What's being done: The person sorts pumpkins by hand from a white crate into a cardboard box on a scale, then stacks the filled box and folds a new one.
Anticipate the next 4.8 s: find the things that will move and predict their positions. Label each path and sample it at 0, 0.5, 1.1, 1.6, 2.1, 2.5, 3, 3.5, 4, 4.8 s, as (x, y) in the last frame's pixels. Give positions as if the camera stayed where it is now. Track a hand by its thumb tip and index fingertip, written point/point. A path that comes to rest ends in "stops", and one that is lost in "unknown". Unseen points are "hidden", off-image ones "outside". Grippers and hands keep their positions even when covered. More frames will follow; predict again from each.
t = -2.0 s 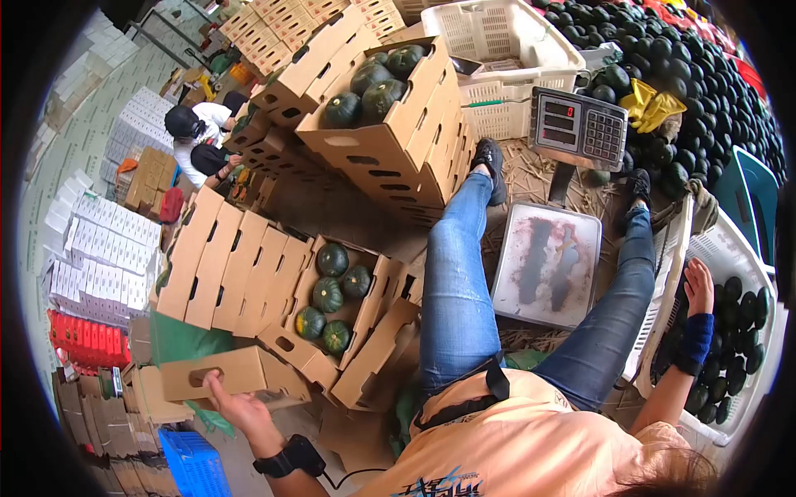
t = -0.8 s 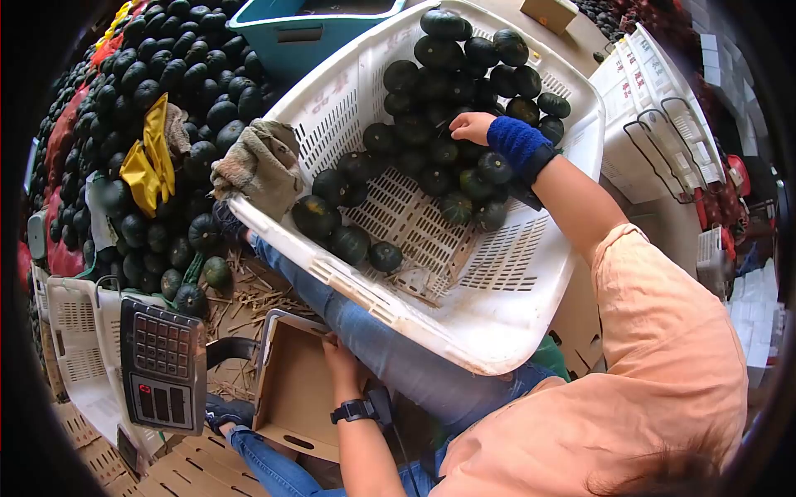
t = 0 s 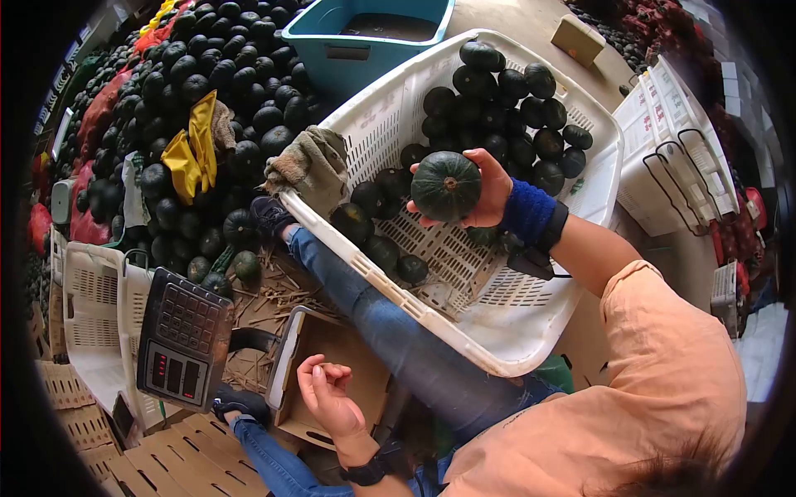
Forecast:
dark green pumpkin: (445, 186) (326, 358) (322, 341) stops
green pumpkin with yellow patch: hidden hidden (421, 204) (334, 353) (338, 369) (353, 362) (368, 355) stops
striped green pumpkin: hidden hidden hidden (477, 226) (440, 219) (441, 226) (341, 393) (318, 394) (317, 392) (314, 375)
green pumpkin with yellow spot: hidden hidden hidden hidden hidden hidden hidden (470, 173) (447, 201) (323, 386)
left hand: (314, 368)/(319, 357) (313, 356)/(302, 354) (339, 331)/(302, 298) (336, 360)/(301, 349) (344, 367)/(316, 359) (374, 353)/(364, 346) (319, 400)/(317, 377) (294, 404)/(308, 374) (289, 403)/(304, 376) (301, 401)/(289, 368)
right hand: (468, 149)/(412, 171) (479, 179)/(482, 176) (434, 218)/(398, 183) (467, 235)/(468, 210) (441, 184)/(407, 204) (473, 178)/(405, 189) (432, 219)/(426, 208) (465, 176)/(456, 169) (443, 199)/(439, 191) (397, 178)/(386, 192)

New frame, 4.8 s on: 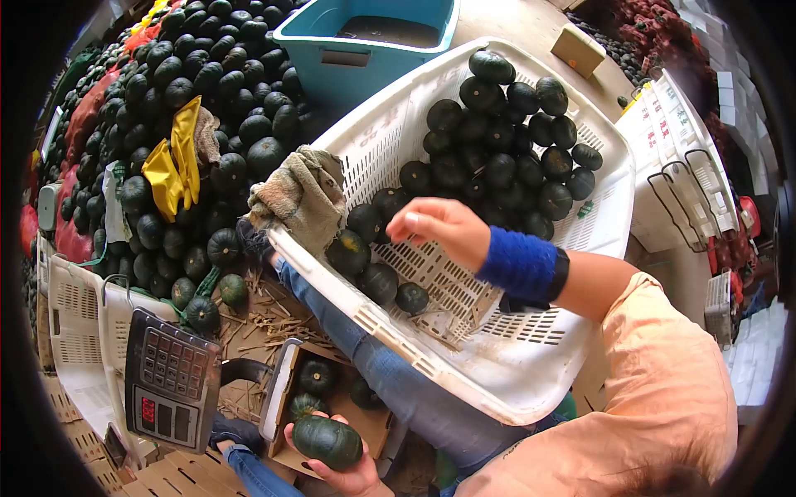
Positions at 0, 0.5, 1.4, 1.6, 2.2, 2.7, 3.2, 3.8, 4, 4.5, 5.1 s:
cardboard produce box: (333, 410) (333, 410) (333, 410) (333, 410) (333, 410) (333, 410) (333, 410) (332, 412) (325, 408) outside outside
dark green pumpkin: (317, 376) (317, 376) (317, 376) (317, 376) (317, 376) (317, 376) (317, 376) (317, 376) (298, 367) outside outside
green pumpkin with yellow patch: (366, 393) (366, 393) (366, 393) (366, 393) (366, 393) (366, 393) (366, 393) (360, 370) (358, 363) (392, 494) outside
striped green pumpkin: (307, 408) (307, 408) (307, 408) (307, 408) (307, 408) (307, 408) (307, 408) (307, 408) (297, 409) outside outside
green pumpkin with yellow spot: (327, 441) (360, 423) (360, 421) (360, 421) (360, 421) (360, 421) (360, 421) (360, 421) (349, 415) outside outside
dark green pumpkin: hidden (411, 186) (341, 458) (355, 454) (357, 451) (357, 451) (357, 451) (357, 451) (352, 444) outside outside
dark green pumpkin: (512, 265) (512, 265) (512, 265) (509, 260) (466, 300) (328, 488) (313, 453) (313, 453) (304, 454) outside outside
left hand: (307, 463)/(289, 423) (354, 424)/(340, 413) (335, 457)/(319, 456) (352, 455)/(337, 444) (332, 473)/(316, 458) outside/(308, 487) (312, 479)/(292, 485) (324, 462)/(336, 463) (326, 469)/(338, 472) outside outside
right hand: (408, 217)/(393, 232) (417, 197)/(405, 177) (496, 262)/(492, 249) (508, 283)/(495, 259) (496, 240)/(413, 267) (415, 421)/(375, 423) (377, 434)/(329, 413) (322, 385)/(320, 353) (301, 364)/(296, 331) outside unknown

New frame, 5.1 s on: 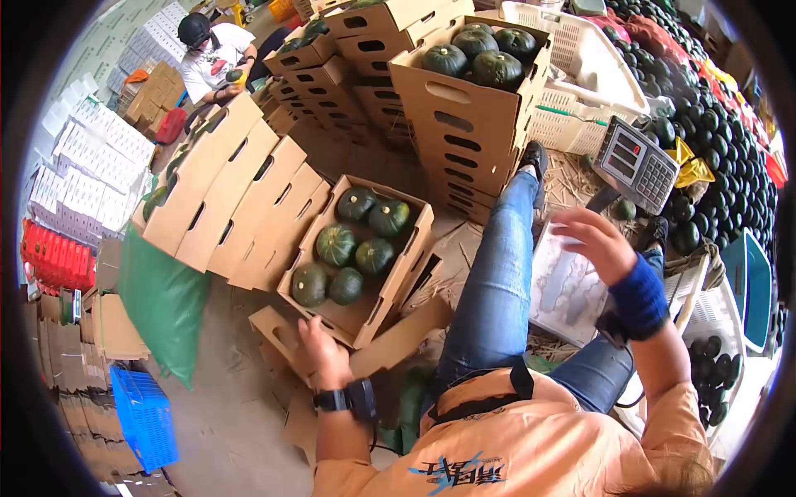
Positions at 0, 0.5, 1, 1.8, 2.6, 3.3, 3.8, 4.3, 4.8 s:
cardboard produce box: (289, 348) (314, 364) (311, 363) hidden (580, 265) stops
green pumpkin with orange patch: hidden hidden hidden hidden (676, 325) (668, 282) (606, 266) stops
dark green pumpkin: hidden hidden hidden hidden hidden hidden (691, 386) (719, 339) (585, 255)
left hand: (316, 319)/(306, 312) (349, 359)/(341, 356) (335, 374)/(333, 373) unknown
right hand: (579, 224)/(559, 217) (697, 308)/(694, 299) (693, 331)/(687, 323) unknown

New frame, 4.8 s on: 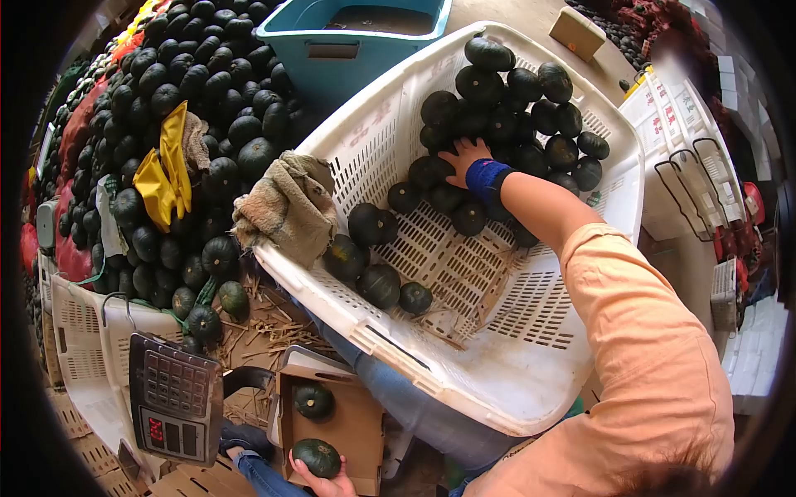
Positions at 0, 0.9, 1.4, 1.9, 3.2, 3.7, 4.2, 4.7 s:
striped green pumpkin: hidden (448, 325) (336, 448) (333, 427) stops
dark green pumpkin: hidden hidden hidden (503, 185) (343, 462) (346, 469) stops
dark green pumpkin: hidden hidden hidden hidden (433, 258) (426, 478) (328, 467) outside
left hand: (298, 462)/(295, 447) (401, 490)/(325, 461) (316, 474)/(314, 455) (323, 436)/(309, 430) (358, 456)/(324, 455) (367, 478)/(333, 444) (363, 395)/(336, 390) (319, 489)/(297, 489)
right hand: (454, 179)/(441, 153) (507, 303)/(403, 296) (515, 208)/(498, 190) (501, 201)/(490, 177) (447, 265)/(418, 246) (477, 326)/(394, 331) (412, 439)/(381, 425) outside

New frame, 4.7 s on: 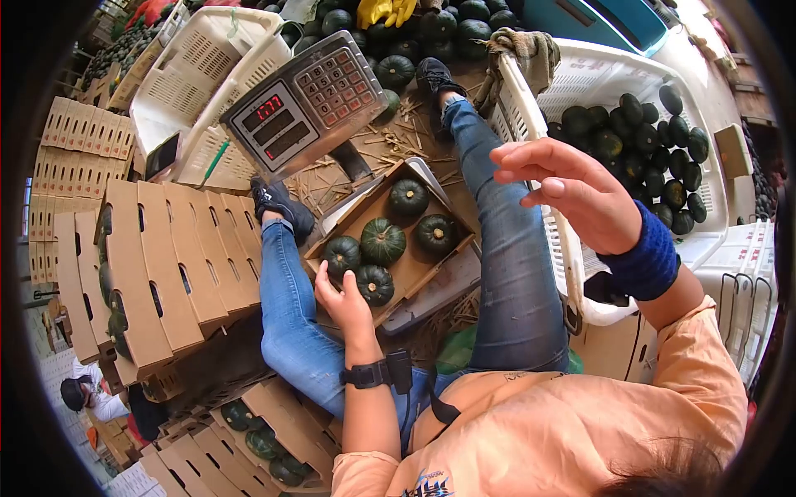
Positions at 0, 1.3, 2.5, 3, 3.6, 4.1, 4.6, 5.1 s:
cardboard produce box: (388, 242) (340, 414) (267, 452) (267, 452) hidden hidden hidden hidden
cardboard produce box: hidden hidden (358, 476) outside (377, 218) (401, 261) (403, 238) (403, 238)
green pumpkin with orange patch: (408, 199) (317, 347) (221, 436) hidden hidden hidden hidden hidden
dark green pumpkin: (341, 255) (279, 410) (268, 490) hidden hidden hidden hidden hidden
striped green pumpkin: (382, 240) (337, 388) (246, 461) hidden hidden hidden hidden hidden
dark green pumpkin: (373, 285) (355, 455) (290, 482) hidden hidden hidden hidden hidden
dark green pumpkin: (435, 235) (360, 451) (239, 424) hidden hidden hidden hidden hidden
dark green pumpkin: hidden hidden hidden hidden (601, 182) (603, 171) (644, 153) (381, 258)
left hand: (352, 272)/(328, 261) (294, 495)/(287, 473) (370, 496)/(340, 493) outside (405, 273)/(406, 272) (421, 297)/(426, 298) (534, 228)/(522, 202) (377, 257)/(362, 253)
right hand: (547, 182)/(510, 157) (379, 374)/(362, 317) (541, 224)/(524, 203) (634, 145)/(621, 143) (597, 180)/(601, 168) (607, 160)/(588, 162) (635, 220)/(592, 155) (605, 134)/(612, 134)

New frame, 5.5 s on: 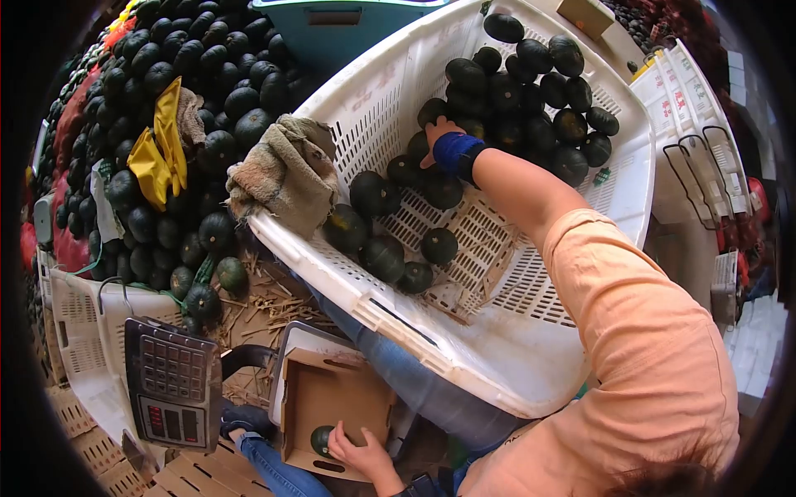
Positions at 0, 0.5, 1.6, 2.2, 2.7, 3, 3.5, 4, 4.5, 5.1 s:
dark green pumpkin: (424, 149) (438, 217) (349, 409) (345, 404) (345, 404) (345, 404) (347, 404) hidden hidden (344, 445)
striped green pumpkin: hidden hidden (457, 254) (361, 459) (354, 452) (350, 454) (359, 465) stops
dark green pumpkin: (382, 257) (382, 257) hidden (373, 252) (406, 244) (435, 242) (453, 230) (405, 434) (328, 388) (327, 404)
left hand: (365, 435)/(339, 425) (362, 413)/(354, 401) (347, 409)/(327, 395) (343, 468)/(338, 448) (357, 450)/(337, 439) (337, 448)/(331, 442) (365, 411)/(334, 401) (395, 491)/(329, 428) (323, 387)/(299, 378) (325, 474)/(314, 462)
right hand: (425, 165)/(427, 129) (444, 175)/(413, 201) (445, 189)/(413, 221) (395, 263)/(383, 234) (414, 264)/(400, 224) (458, 200)/(409, 241) (484, 172)/(418, 219) (530, 437)/(491, 442) (464, 182)/(458, 164) (467, 161)/(424, 186)

